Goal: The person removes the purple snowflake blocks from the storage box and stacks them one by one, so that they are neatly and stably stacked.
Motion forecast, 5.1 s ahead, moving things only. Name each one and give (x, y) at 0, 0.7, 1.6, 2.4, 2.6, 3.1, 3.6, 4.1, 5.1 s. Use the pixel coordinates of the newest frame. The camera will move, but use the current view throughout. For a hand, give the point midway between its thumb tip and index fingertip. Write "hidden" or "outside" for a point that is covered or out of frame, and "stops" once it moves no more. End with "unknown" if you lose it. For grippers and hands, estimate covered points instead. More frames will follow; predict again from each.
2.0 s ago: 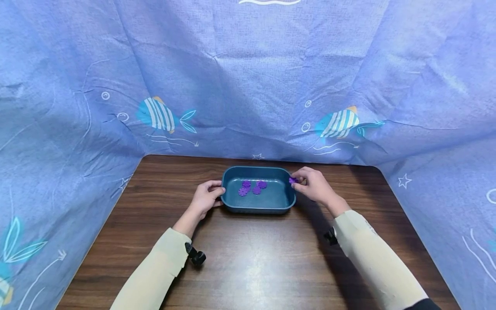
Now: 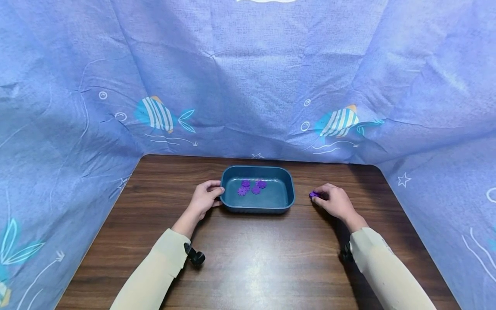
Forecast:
right hand: (316, 196) (315, 196) (315, 195) (299, 179) (291, 177) (275, 178) (264, 183) (260, 186) (260, 186)

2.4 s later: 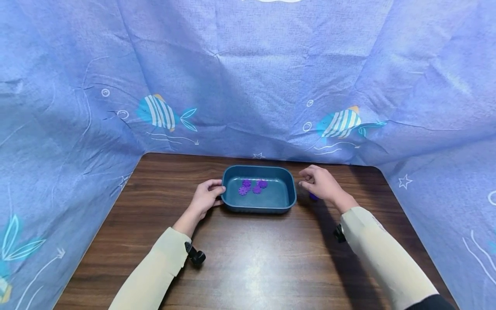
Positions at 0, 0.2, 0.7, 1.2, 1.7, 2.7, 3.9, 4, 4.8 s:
purple snowflake block: (263, 183) (263, 183) (263, 183) (263, 183) (263, 184) (262, 183) (273, 179) (277, 179) (296, 181)
right hand: (301, 180) (293, 177) (276, 178) (265, 183) (262, 186) (262, 186) (272, 180) (274, 180) (296, 182)

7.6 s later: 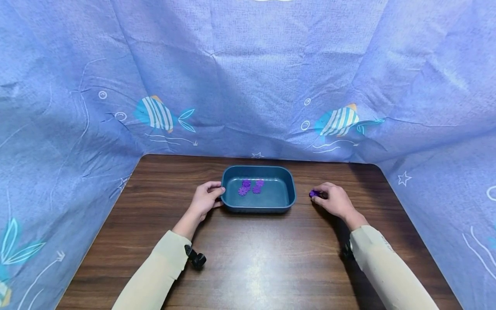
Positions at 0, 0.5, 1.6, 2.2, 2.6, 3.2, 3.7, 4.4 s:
purple snowflake block: (259, 183) (259, 183) (259, 183) (259, 183) (260, 184) (260, 185) (260, 186) (270, 182)
right hand: (315, 194) (313, 181) (267, 181) (258, 185) (260, 187) (260, 187) (260, 187) (269, 183)

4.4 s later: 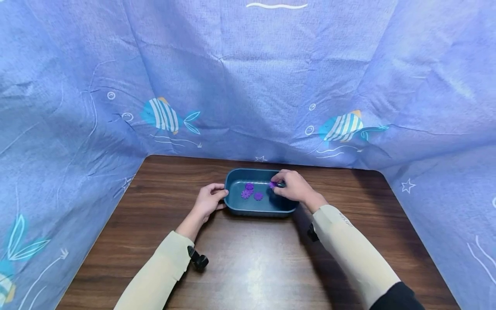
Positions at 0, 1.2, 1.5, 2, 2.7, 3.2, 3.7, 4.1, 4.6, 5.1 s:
purple snowflake block: (274, 185) (300, 185) (309, 189) (316, 196) stops
right hand: (273, 186) (301, 187) (311, 190) (318, 197) (319, 199) (319, 200) (319, 199) (319, 199) (320, 190) (299, 179)

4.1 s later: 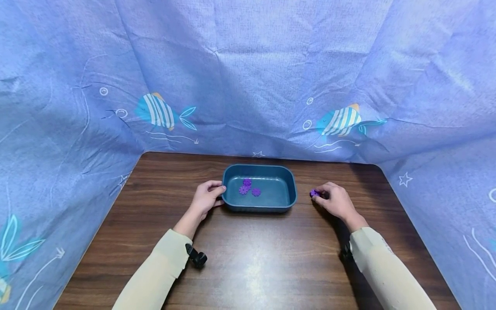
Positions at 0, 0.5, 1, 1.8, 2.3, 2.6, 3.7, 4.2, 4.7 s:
purple snowflake block: (256, 192) (256, 192) (256, 192) (256, 192) (256, 192) (255, 191) (256, 192) (260, 190) (272, 182)
right hand: (317, 194) (318, 186) (297, 175) (263, 184) (256, 192) (255, 192) (255, 193) (259, 191) (271, 183)

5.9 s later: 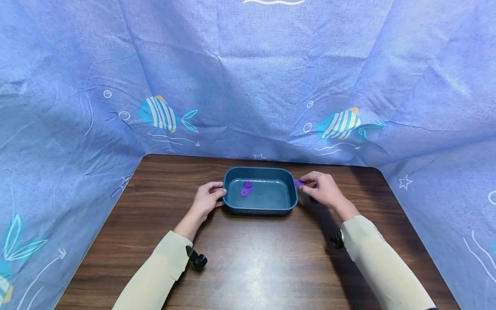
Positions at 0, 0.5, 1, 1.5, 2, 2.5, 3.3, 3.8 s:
purple snowflake block: (299, 183) (310, 190) (315, 195) stops
right hand: (302, 185) (314, 192) (319, 195) (318, 197) (319, 197) (318, 198) (314, 188) (294, 179)

